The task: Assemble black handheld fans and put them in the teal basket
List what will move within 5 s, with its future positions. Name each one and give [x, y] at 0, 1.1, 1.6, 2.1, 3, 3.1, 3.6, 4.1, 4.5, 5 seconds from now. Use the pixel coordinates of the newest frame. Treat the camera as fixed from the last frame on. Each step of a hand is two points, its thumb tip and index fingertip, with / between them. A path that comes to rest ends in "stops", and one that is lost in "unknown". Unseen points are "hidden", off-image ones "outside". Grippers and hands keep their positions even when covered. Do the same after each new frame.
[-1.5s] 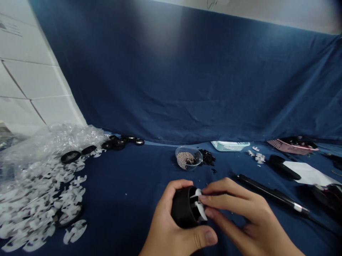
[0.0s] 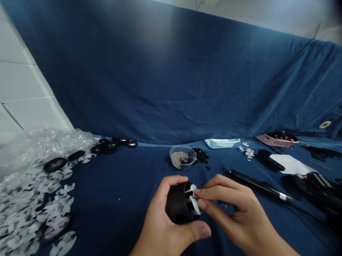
black handheld fan body: [178, 204] hidden hidden outside [194, 224] [190, 223] [176, 211] [181, 204] [182, 202] [200, 211]
white fan blade: [193, 200] hidden hidden outside hidden hidden hidden hidden hidden hidden
round black mesh cap: [76, 155] [76, 155] [68, 162] [85, 155] [212, 215] [211, 218] [192, 202] [194, 197] [196, 195] hidden
right hand: [201, 203]/[195, 201] [109, 159]/[112, 162] [59, 166]/[63, 158] [74, 158]/[84, 143] [223, 247]/[208, 201] [227, 240]/[198, 209] [189, 225]/[186, 195] [198, 198]/[184, 181] [206, 225]/[190, 186] [200, 246]/[191, 180]

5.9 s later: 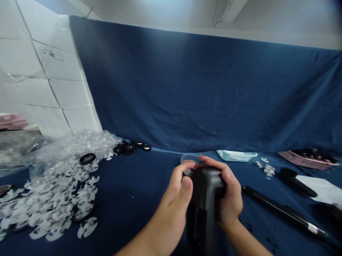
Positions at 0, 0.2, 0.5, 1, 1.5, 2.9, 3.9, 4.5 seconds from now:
black handheld fan body: [204, 203] [211, 206] [210, 207] [203, 190] [201, 190] [161, 211] [139, 208] hidden
left hand: [185, 174]/[196, 166] [229, 250]/[208, 196] [227, 251]/[208, 194] [186, 208]/[188, 193] [185, 219]/[201, 198] [169, 254]/[158, 183] outside/[125, 202] unknown
right hand: [225, 169]/[207, 163] [240, 173]/[220, 165] [234, 171]/[217, 164] [213, 165]/[201, 156] [209, 169]/[197, 160] [172, 165]/[160, 179] [145, 164]/[147, 162] [136, 200]/[142, 188]

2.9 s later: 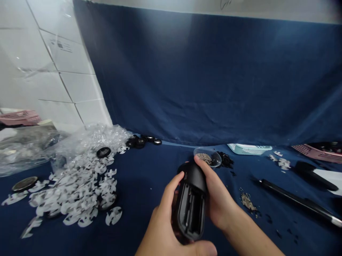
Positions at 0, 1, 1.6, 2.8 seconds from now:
black handheld fan body: [191, 202] [170, 199] hidden hidden
left hand: [205, 242]/[184, 175] [178, 249]/[152, 193] unknown
right hand: [196, 157]/[183, 171] [174, 157]/[171, 154] [165, 191]/[166, 180] [243, 136]/[245, 135]

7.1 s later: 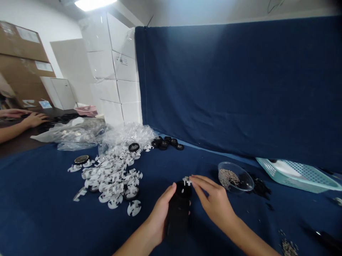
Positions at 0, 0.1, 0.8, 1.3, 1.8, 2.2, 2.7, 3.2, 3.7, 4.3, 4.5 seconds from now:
black handheld fan body: [178, 215] [178, 215] [179, 216] [175, 208] [166, 200] [170, 199] [169, 199] [193, 230] outside outside outside
white fan blade: [186, 181] [186, 181] [183, 188] [179, 183] [177, 183] [175, 182] [173, 182] [197, 203] [219, 225] [216, 213] [219, 215]
round black mesh cap: [134, 147] [134, 147] [134, 147] [134, 147] [134, 147] [132, 148] [156, 136] [238, 224] outside [256, 255] [255, 255]
left hand: [177, 182]/[184, 188] [177, 182]/[184, 187] [178, 183]/[183, 188] [172, 178]/[179, 186] [168, 183]/[172, 181] [169, 185]/[174, 183] [165, 176]/[170, 174] [182, 196]/[191, 187] [198, 216]/[210, 199] [202, 213]/[215, 208] [203, 215]/[219, 212]
right hand: [196, 186]/[188, 179] [195, 187]/[187, 180] [193, 196]/[179, 187] [183, 159]/[178, 160] [135, 154]/[138, 151] [132, 151]/[134, 146] [152, 135]/[154, 135] [239, 224]/[223, 205] outside/[239, 238] outside/[247, 233] outside/[243, 235]

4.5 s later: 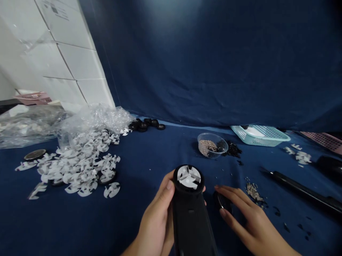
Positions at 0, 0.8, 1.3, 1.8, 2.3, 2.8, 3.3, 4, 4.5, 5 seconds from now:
black handheld fan body: [192, 215] [187, 209] [181, 221] [182, 201] [182, 208] [217, 171] [246, 156] [247, 142] [250, 145] [252, 146]
round black mesh cap: [222, 203] [200, 184] [198, 205] [197, 191] [196, 197] [255, 160] [315, 147] [316, 129] [309, 127] [307, 131]
left hand: [172, 180]/[190, 175] [183, 181]/[186, 175] [184, 188]/[194, 185] [183, 186]/[185, 176] [184, 184]/[190, 177] [219, 170]/[227, 146] [267, 140]/[261, 129] [260, 136]/[257, 125] [254, 148]/[261, 130] [257, 150]/[265, 128]
right hand: [223, 210]/[214, 190] [206, 205]/[193, 165] [215, 222]/[181, 203] [201, 215]/[195, 167] [210, 209]/[187, 187] [237, 183]/[235, 145] [287, 181]/[292, 150] [272, 174]/[282, 127] [269, 156]/[261, 129] [273, 157]/[258, 129]

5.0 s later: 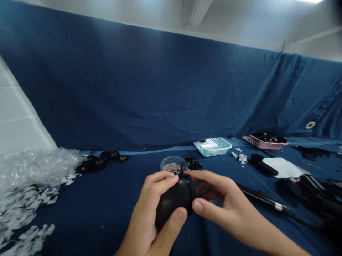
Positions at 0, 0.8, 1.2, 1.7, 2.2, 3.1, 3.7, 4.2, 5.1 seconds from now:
black handheld fan body: [172, 203] [172, 206] [168, 201] [176, 209] [176, 197] [175, 170] [170, 163] [174, 160] [166, 184]
round black mesh cap: [191, 194] [193, 197] [188, 193] hidden hidden [159, 153] [152, 149] [157, 148] hidden
left hand: [178, 203]/[180, 181] [180, 202]/[181, 181] [172, 199]/[175, 179] [182, 212]/[181, 183] [182, 202]/[183, 177] [175, 202]/[171, 174] [163, 199]/[172, 185] [168, 200]/[180, 189] [183, 217]/[147, 160]
right hand: [190, 206]/[184, 174] [194, 204]/[187, 173] [201, 209]/[190, 167] [186, 181]/[171, 158] [189, 174]/[173, 158] unknown

